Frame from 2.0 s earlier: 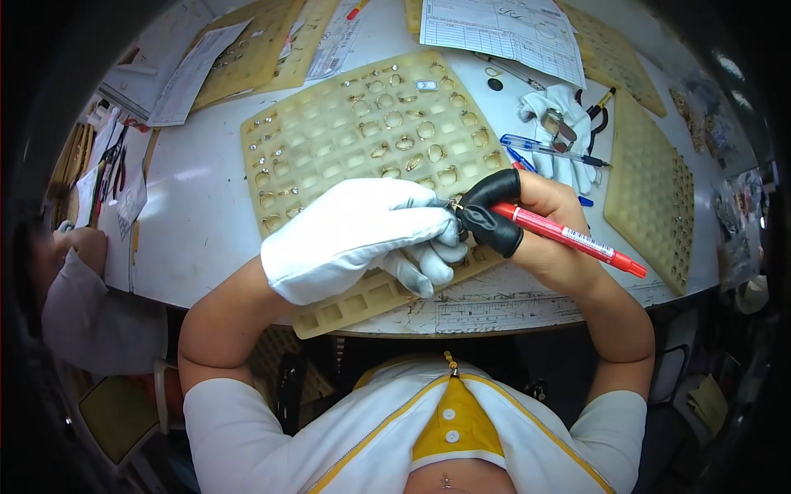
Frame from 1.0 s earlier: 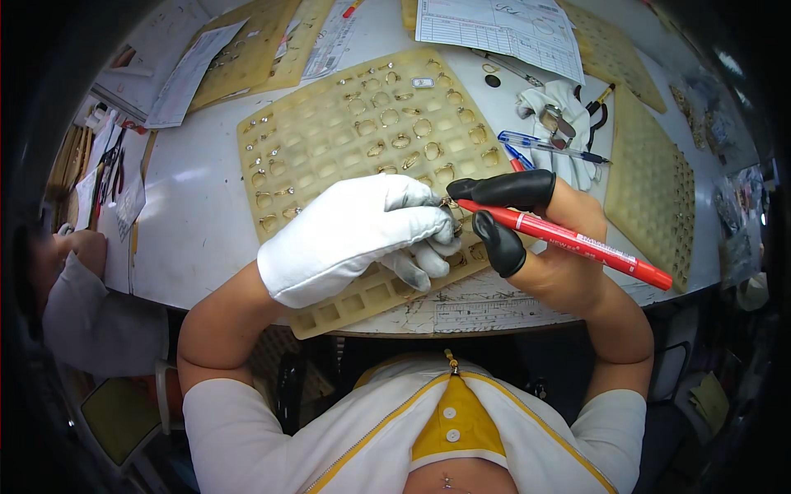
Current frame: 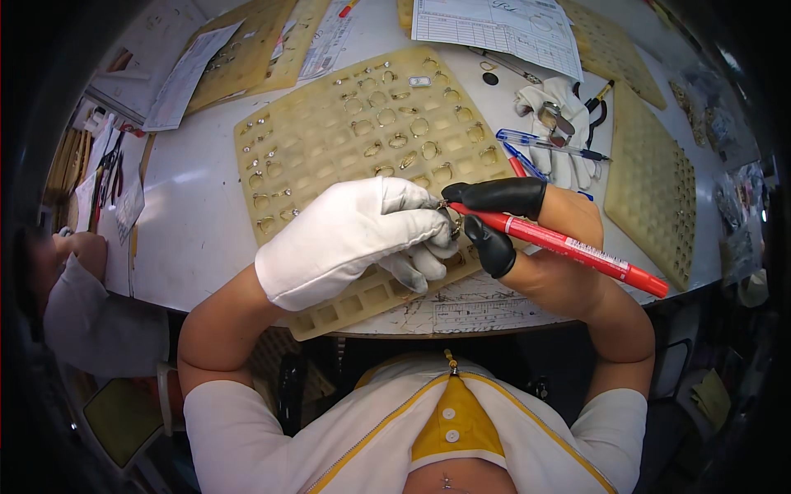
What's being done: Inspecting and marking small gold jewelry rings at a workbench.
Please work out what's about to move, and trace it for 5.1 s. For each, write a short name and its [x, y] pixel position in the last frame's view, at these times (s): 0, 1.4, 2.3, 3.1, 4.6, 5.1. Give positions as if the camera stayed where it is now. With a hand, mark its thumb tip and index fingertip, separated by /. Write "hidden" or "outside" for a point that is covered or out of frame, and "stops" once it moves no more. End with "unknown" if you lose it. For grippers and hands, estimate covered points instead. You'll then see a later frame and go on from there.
red marker pen: [559, 245] [550, 233] [524, 238] [391, 321] [480, 294] [471, 298]
gold ring: [445, 206] [440, 202] [448, 194] [310, 302] [323, 314] [323, 314]
left hand: [436, 219]/[441, 227] [432, 211]/[441, 219] [417, 205]/[430, 181] [291, 56]/[285, 46] [324, 83]/[317, 67] [355, 115]/[359, 98]
right hand: [467, 236]/[476, 210] [495, 208]/[473, 176] [471, 202]/[469, 182] [367, 290]/[368, 292] [460, 284]/[464, 274] [450, 295]/[451, 282]

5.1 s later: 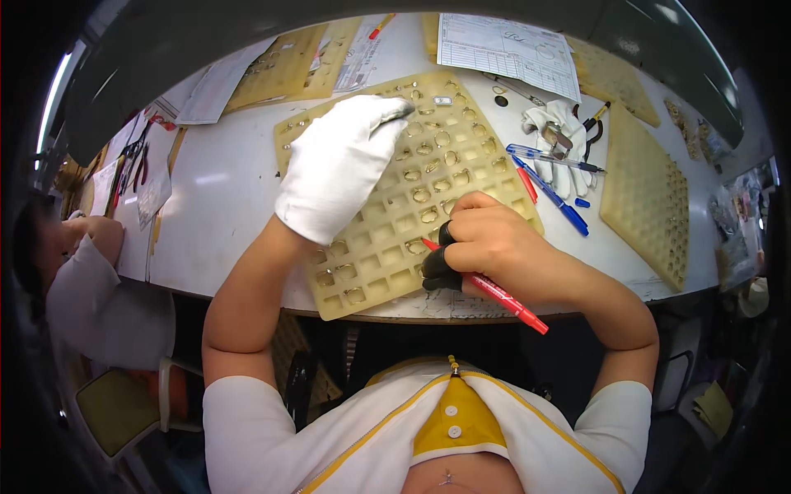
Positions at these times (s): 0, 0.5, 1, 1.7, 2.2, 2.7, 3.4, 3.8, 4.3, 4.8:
red marker pen: [486, 285] [515, 239] [532, 218] [531, 222] [531, 223] [534, 225] [536, 229] [533, 232] [549, 218] [559, 240]
gold ring: hidden [457, 194] [464, 195] [461, 195] [461, 205] [468, 209] [464, 209] stops
left hand: [395, 122]/[397, 109] [456, 204]/[455, 217] [457, 198]/[458, 213] [450, 205]/[446, 213] [450, 214]/[442, 221] [478, 219]/[467, 224] [468, 219]/[468, 230] [472, 217]/[471, 220] [468, 210]/[471, 218] [469, 211]/[467, 220]
right hand: [467, 284]/[469, 270] [495, 218]/[507, 221] [473, 221]/[469, 183] [484, 221]/[471, 184] [481, 219]/[465, 191] [482, 212]/[472, 194] [479, 226]/[473, 196] [487, 217]/[473, 192] [502, 203]/[496, 162] [488, 225]/[496, 199]

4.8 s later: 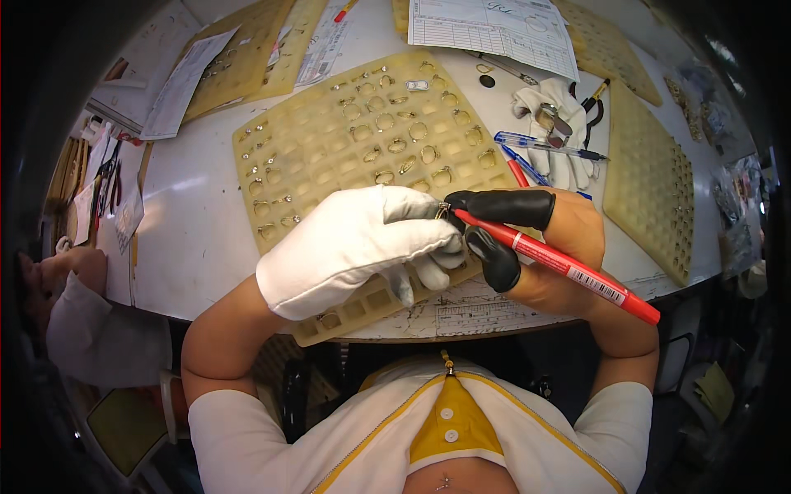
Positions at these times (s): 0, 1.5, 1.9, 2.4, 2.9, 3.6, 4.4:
red marker pen: [556, 261] [539, 267] [553, 248] [535, 238] [528, 249] [543, 236] [542, 242]
left hand: [447, 228]/[448, 231] [442, 235]/[432, 230] [449, 234]/[444, 236] [440, 228]/[444, 236] [448, 240]/[448, 238] [439, 225]/[438, 243] [439, 222]/[437, 243]
right hand: [472, 241]/[479, 213] [470, 244]/[478, 224] [470, 237]/[476, 210] [478, 224]/[463, 191] [477, 229]/[475, 207] [475, 227]/[464, 210] [471, 234]/[460, 210]

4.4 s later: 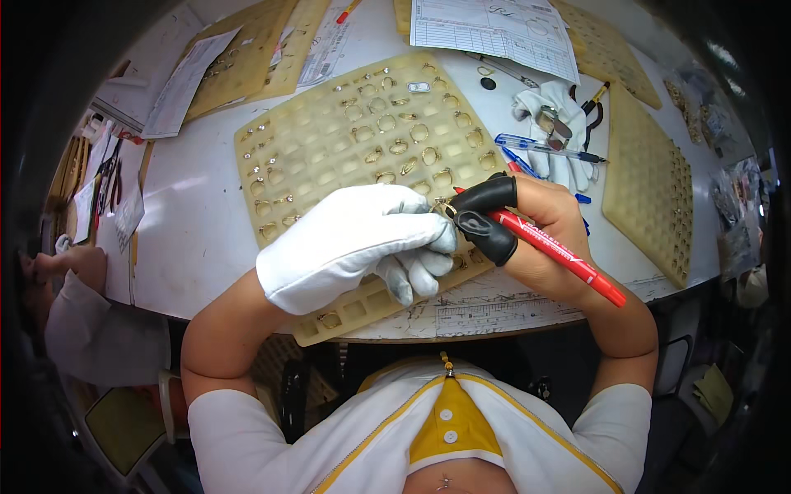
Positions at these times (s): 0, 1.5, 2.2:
red marker pen: [543, 243] [492, 285] [353, 367]
gold ring: [442, 209] [393, 247] hidden
left hand: [440, 223]/[438, 244] [358, 91]/[361, 83] [342, 84]/[340, 69]
right hand: [472, 235]/[462, 211] [422, 249]/[408, 239] [345, 333]/[352, 335]

